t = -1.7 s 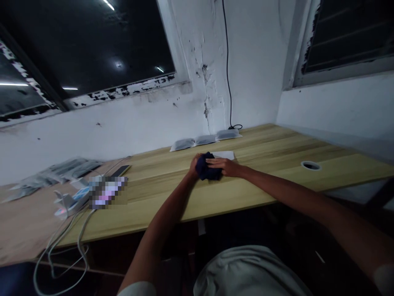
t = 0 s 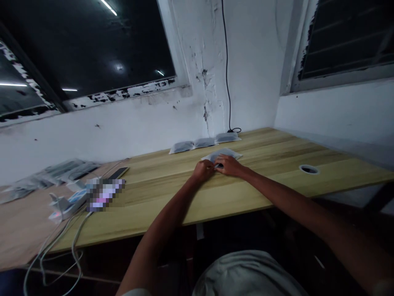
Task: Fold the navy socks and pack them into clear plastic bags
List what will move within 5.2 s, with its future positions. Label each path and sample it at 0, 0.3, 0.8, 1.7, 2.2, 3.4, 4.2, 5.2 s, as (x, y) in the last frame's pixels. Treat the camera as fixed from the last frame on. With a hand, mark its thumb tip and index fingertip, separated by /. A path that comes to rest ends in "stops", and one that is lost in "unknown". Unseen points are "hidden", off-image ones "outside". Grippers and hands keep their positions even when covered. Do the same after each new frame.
navy socks: (219, 164) (218, 159) (216, 161) (217, 156) (220, 153) (216, 159) (214, 164) (226, 163)
clear plastic bag: (221, 155) (218, 156) (209, 158) (216, 155) (219, 150) (216, 156) (215, 157) (193, 158)
left hand: (213, 168)/(215, 169) (208, 165)/(210, 166) (216, 167)/(215, 162) (208, 162)/(207, 165) (220, 170)/(223, 167) (204, 162)/(206, 163) (211, 163)/(213, 160) (187, 168)/(190, 166)
right hand: (215, 169)/(213, 166) (227, 162)/(223, 157) (219, 163)/(217, 164) (228, 148)/(227, 153) (228, 153)/(223, 146) (229, 160)/(228, 156) (216, 169)/(212, 167) (222, 153)/(219, 145)

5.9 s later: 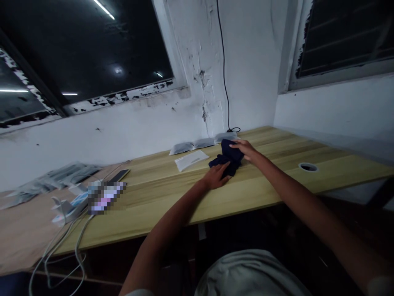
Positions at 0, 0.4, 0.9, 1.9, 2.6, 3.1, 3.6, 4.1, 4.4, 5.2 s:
navy socks: (228, 159) (226, 164) (214, 164) (217, 174) (218, 192) (221, 181) (217, 160) (225, 182) (232, 175) (221, 175)
left hand: (230, 177)/(231, 164) (216, 171)/(212, 161) (182, 166)/(181, 163) (186, 161)/(186, 164) (191, 219)/(193, 211) (196, 180)/(183, 185) (188, 167)/(183, 167) (193, 188)/(200, 187) (224, 174)/(225, 173) (192, 165)/(189, 162)
right hand: (230, 147)/(229, 142) (242, 158)/(236, 155) (242, 156)/(239, 156) (239, 146)/(238, 148) (256, 186)/(251, 187) (244, 171)/(251, 168) (242, 153)/(240, 147) (255, 163)/(248, 165) (240, 154)/(237, 157) (229, 187)/(213, 169)

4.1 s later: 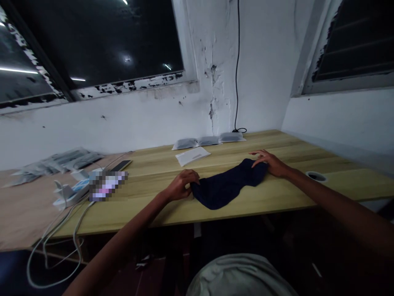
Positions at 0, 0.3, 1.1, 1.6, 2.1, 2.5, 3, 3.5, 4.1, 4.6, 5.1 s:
navy socks: (228, 183) (236, 176) (225, 175) (222, 172) (213, 187) (215, 170) (212, 170) (221, 167) (216, 163) stops
clear plastic bag: (192, 155) (192, 155) (193, 154) (205, 160) (218, 164) (212, 160) (212, 166) (217, 164) (215, 163) stops
left hand: (194, 186)/(201, 186) (226, 174)/(228, 174) (194, 162)/(191, 159) (194, 166)/(198, 164) (211, 173)/(216, 164) (213, 174)/(222, 161) (199, 171)/(204, 170) (204, 173)/(208, 169) (210, 173)/(213, 176) (197, 172)/(196, 165) (196, 172)/(196, 168)
right hand: (259, 166)/(252, 168) (246, 155)/(241, 159) (230, 188)/(216, 168) (237, 174)/(224, 167) (221, 180)/(211, 181) (221, 166)/(220, 166) (228, 172)/(222, 170) (234, 167)/(226, 160) (225, 169)/(225, 170) (232, 191)/(228, 182) (214, 241)/(210, 247)

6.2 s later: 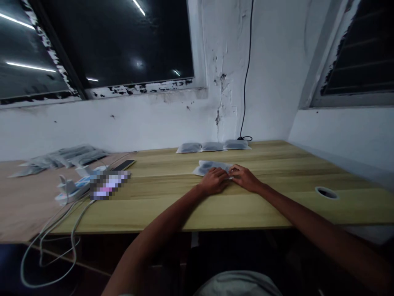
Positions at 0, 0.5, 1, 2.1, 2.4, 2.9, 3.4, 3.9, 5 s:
navy socks: (211, 167) (211, 168) (226, 163) (223, 166) (222, 168) (222, 172) (222, 170) (226, 169) (220, 172)
clear plastic bag: (211, 168) (212, 169) (227, 164) (223, 162) (221, 163) (224, 166) (206, 163) (177, 171) (178, 171)
left hand: (228, 184)/(230, 177) (228, 182)/(226, 181) (209, 168)/(208, 170) (216, 175)/(215, 175) (215, 180)/(214, 180) (215, 175)/(216, 174) (201, 169)/(208, 168) (196, 166)/(194, 166) (189, 167)/(193, 159)
right hand: (230, 178)/(226, 177) (229, 179)/(231, 182) (243, 165)/(247, 166) (229, 178)/(225, 173) (228, 180)/(225, 177) (228, 178)/(223, 177) (228, 170)/(225, 163) (225, 161)/(228, 161) (251, 176)/(245, 165)

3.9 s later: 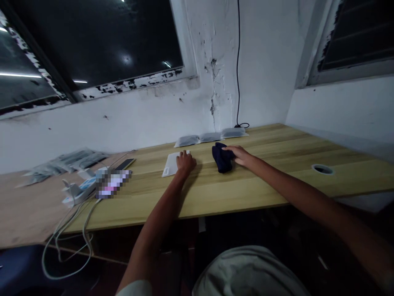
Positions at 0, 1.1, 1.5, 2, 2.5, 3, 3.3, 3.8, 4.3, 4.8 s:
navy socks: (223, 158) (217, 161) (217, 160) (223, 165) (228, 174) (227, 173) (227, 177) stops
left hand: (194, 158)/(192, 158) (187, 160)/(190, 152) (188, 166)/(194, 163) (194, 173)/(198, 170) (198, 161)/(195, 157) (197, 157)/(194, 153) (200, 161)/(198, 156) (200, 161)/(199, 158) (194, 163)/(190, 165) (191, 167)/(189, 164)
right hand: (222, 150)/(224, 149) (249, 162)/(242, 152) (249, 160)/(246, 158) (250, 159)/(248, 160) (244, 148)/(246, 149) (246, 146)/(246, 145) (241, 160)/(240, 155) (226, 161)/(222, 160) unknown

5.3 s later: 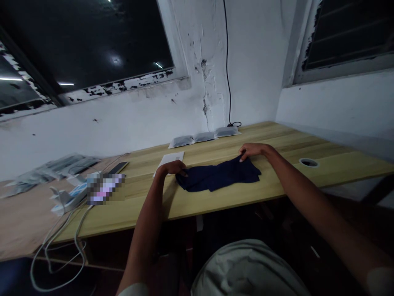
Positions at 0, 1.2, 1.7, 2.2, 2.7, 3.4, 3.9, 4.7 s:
navy socks: (218, 175) (216, 170) (213, 162) (215, 162) (218, 161) (200, 171) (211, 166) (212, 160)
clear plastic bag: (170, 162) (170, 162) (170, 162) (170, 162) (170, 161) (190, 159) (206, 157) (205, 158)
right hand: (241, 162)/(244, 159) (211, 177)/(207, 166) (224, 170)/(209, 162) (226, 171)/(211, 162) (229, 166)/(215, 160) (212, 169)/(201, 167) (217, 166)/(213, 164) (215, 165)/(211, 155)

